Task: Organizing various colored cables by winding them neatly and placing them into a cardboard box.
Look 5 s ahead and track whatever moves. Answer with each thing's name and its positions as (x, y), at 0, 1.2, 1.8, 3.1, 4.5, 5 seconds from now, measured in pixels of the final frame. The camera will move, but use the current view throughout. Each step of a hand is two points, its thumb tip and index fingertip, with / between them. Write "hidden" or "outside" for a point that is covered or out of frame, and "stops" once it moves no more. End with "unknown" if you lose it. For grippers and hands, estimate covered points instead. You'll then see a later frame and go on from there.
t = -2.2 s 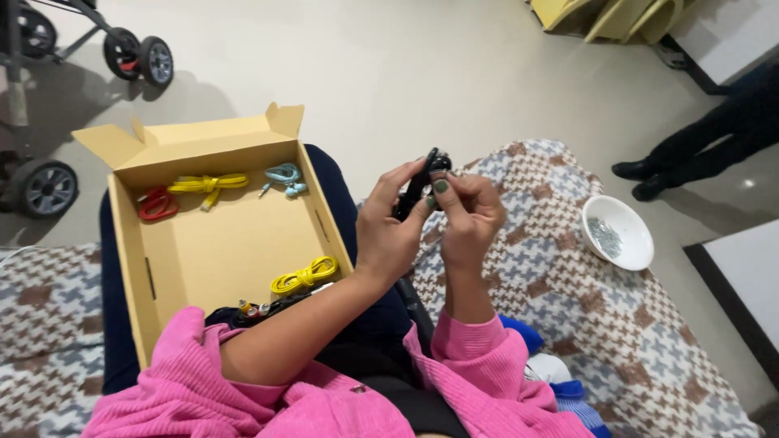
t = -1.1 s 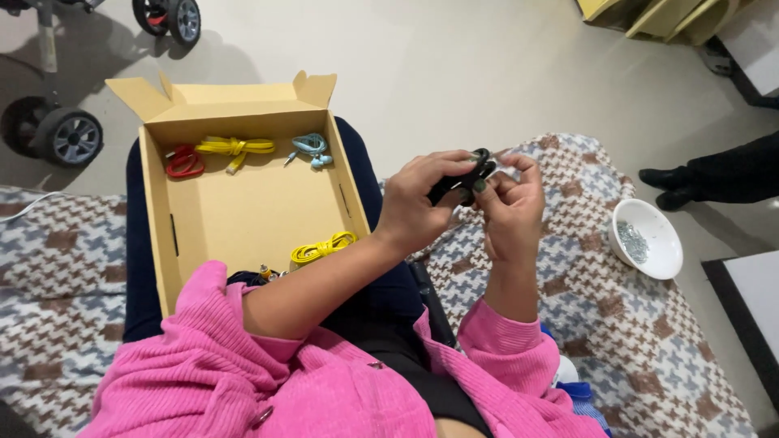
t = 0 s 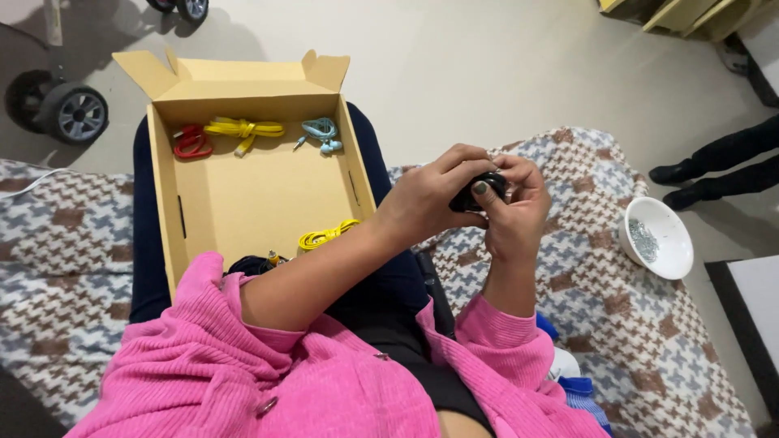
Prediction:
black bundled cable: (478, 192) (291, 205) (203, 227) (162, 235) stops
flat yellow cable: (326, 236) (326, 236) (326, 236) (326, 236) (322, 237) (323, 253)
left hand: (491, 214)/(495, 166) (296, 229)/(294, 194) (385, 174)/(384, 142) (634, 367)/(616, 234) (184, 230)/(173, 178) (248, 251)/(254, 215)
right hand: (479, 178)/(508, 177) (277, 240)/(255, 149) (230, 327)/(193, 317) (285, 227)/(282, 198) (360, 242)/(335, 228) (360, 259)/(348, 250)

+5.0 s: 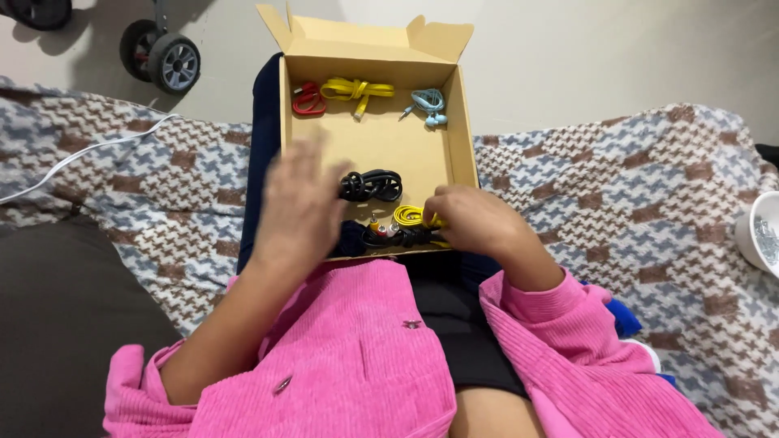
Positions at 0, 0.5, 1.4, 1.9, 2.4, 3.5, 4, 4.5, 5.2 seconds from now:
flat yellow cable: (416, 218) (431, 206) (430, 116) outside outside outside outside outside outside
left hand: (347, 208)/(359, 174) (407, 205)/(422, 170) (421, 136)/(414, 121) (401, 53)/(386, 25) outside outside (496, 4)/(508, 21) outside outside
right hand: (444, 228)/(433, 217) (450, 197)/(430, 173) (434, 124)/(434, 111) (426, 41)/(419, 25) (416, 22)/(404, 22) (590, 120)/(603, 83) outside (452, 38)/(433, 63) (462, 30)/(469, 26)

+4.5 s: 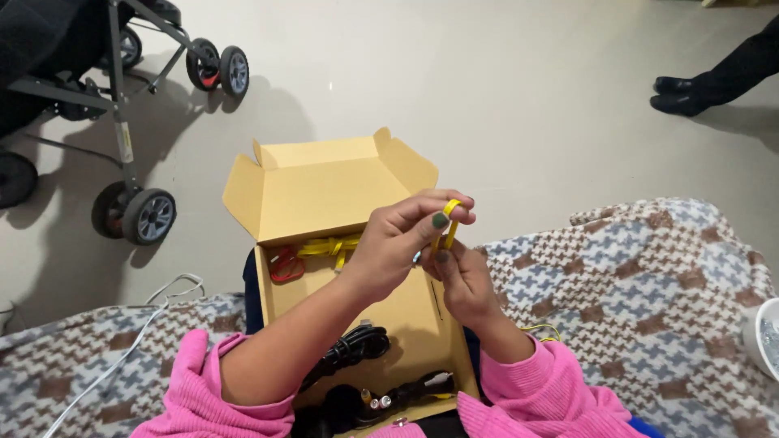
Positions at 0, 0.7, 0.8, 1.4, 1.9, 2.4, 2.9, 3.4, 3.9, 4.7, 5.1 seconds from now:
flat yellow cable: (448, 225) (430, 223) (431, 222) (428, 212) (423, 212) (493, 330) (462, 224) (432, 215) (412, 216) (387, 208) (414, 209)
left hand: (448, 210)/(464, 206) (424, 192)/(437, 184) (424, 190)/(436, 184) (406, 187)/(414, 180) (402, 186)/(407, 177) (464, 248)/(467, 219) (433, 215)/(440, 219) (411, 192)/(427, 192) (390, 189)/(413, 192) (358, 186)/(377, 179) (381, 184)/(405, 166)
right hand: (438, 252)/(422, 270) (447, 246)/(453, 238) (450, 244)/(461, 248) (445, 239)/(446, 229) (439, 236)/(447, 232) (449, 249)/(447, 263) (497, 244)/(491, 232) (449, 242)/(440, 243) (426, 239)/(428, 244) (408, 244)/(411, 235) (451, 226)/(440, 226)

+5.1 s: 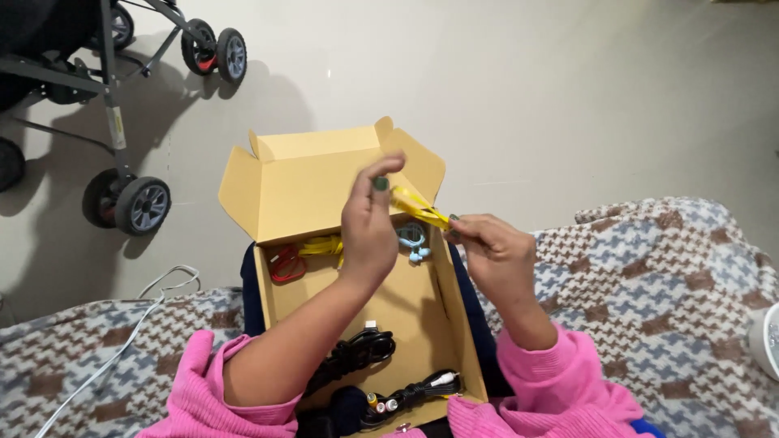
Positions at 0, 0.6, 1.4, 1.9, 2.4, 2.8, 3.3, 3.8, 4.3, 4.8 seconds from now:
flat yellow cable: (420, 208) (460, 221) (396, 211) (397, 211) (397, 216) (393, 213) (398, 209) (423, 234) (465, 214) (402, 216)
left hand: (389, 183)/(413, 163) (441, 213)/(459, 217) (374, 185)/(401, 192) (364, 180)/(388, 182) (369, 184)/(392, 184) (368, 187)/(391, 187) (376, 189)/(399, 190) (456, 253)/(486, 198) (441, 218)/(451, 221) (378, 186)/(403, 192)
right hand: (458, 226)/(447, 225) (472, 234)/(467, 234) (403, 256)/(411, 239) (434, 242)/(421, 237) (425, 244)/(413, 236) (406, 252)/(407, 238) (406, 247)/(405, 241) (467, 236)/(451, 241) (492, 226)/(490, 225) (420, 234)/(411, 234)

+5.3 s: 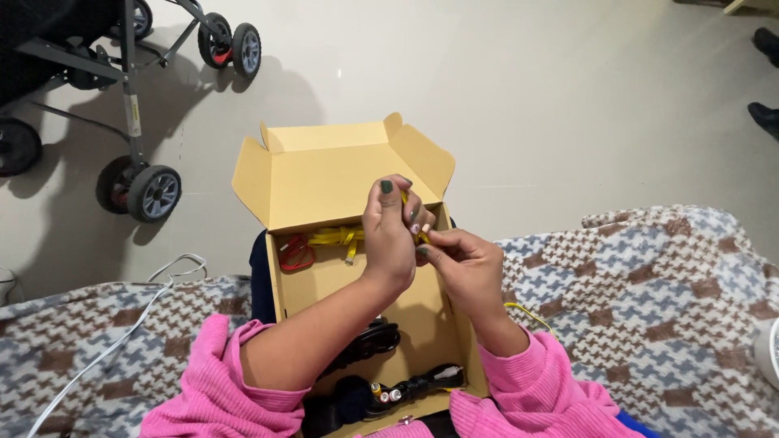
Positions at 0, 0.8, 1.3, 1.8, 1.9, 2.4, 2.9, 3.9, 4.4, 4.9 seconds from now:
flat yellow cable: (416, 226) (476, 227) (409, 209) (420, 222) (422, 223) (423, 217) (425, 211) (422, 244) (426, 224) (474, 218)
left hand: (382, 183)/(405, 185) (470, 229)/(475, 227) (381, 181)/(407, 190) (388, 180)/(412, 188) (389, 179)/(411, 182) (459, 267)/(478, 207) (388, 172)/(399, 190) (395, 177)/(406, 208) (485, 313)/(508, 224) (457, 230)/(457, 233)
right hand: (423, 247)/(430, 236) (499, 237)/(503, 233) (426, 233)/(424, 239) (424, 236)/(421, 215) (431, 230)/(422, 217) (467, 251)/(459, 254) (463, 254)/(448, 256) (421, 260)/(418, 259) (464, 261)/(463, 270) (545, 231)/(540, 220)

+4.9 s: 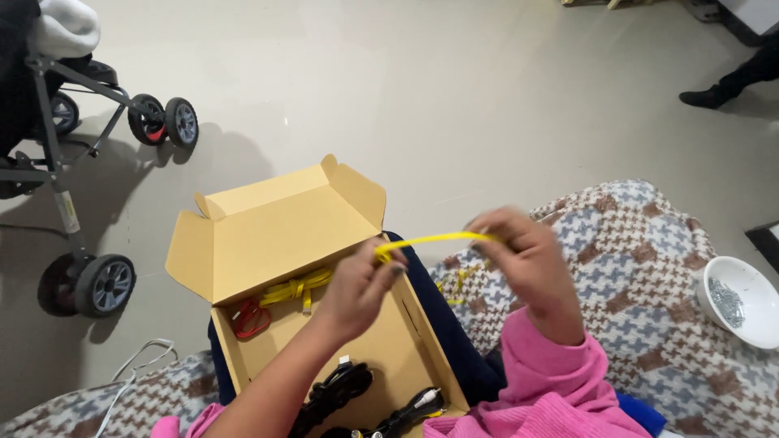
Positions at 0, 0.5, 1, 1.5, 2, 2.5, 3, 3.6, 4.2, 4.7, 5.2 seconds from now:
flat yellow cable: (408, 245) (341, 244) (336, 248) (352, 261) (370, 290) (362, 264) (380, 266) (356, 278) (353, 274) (362, 291) (343, 275)
left hand: (393, 260)/(397, 261) (314, 224)/(336, 226) (345, 221)/(344, 222) (325, 218)/(341, 230) (318, 219)/(332, 245) (416, 289)/(438, 245) (412, 280)/(397, 265) (318, 233)/(335, 270) (353, 232)/(351, 270) (307, 223)/(325, 244) (419, 322)/(425, 260)
right hand: (473, 242)/(465, 233) (382, 276)/(368, 270) (358, 293)/(352, 283) (366, 285)/(382, 306) (370, 297)/(393, 301) (397, 296)/(423, 286) (429, 240)/(422, 244) (368, 278)/(390, 296) (367, 305)/(349, 267) (358, 296)/(375, 304) (396, 296)/(405, 309)

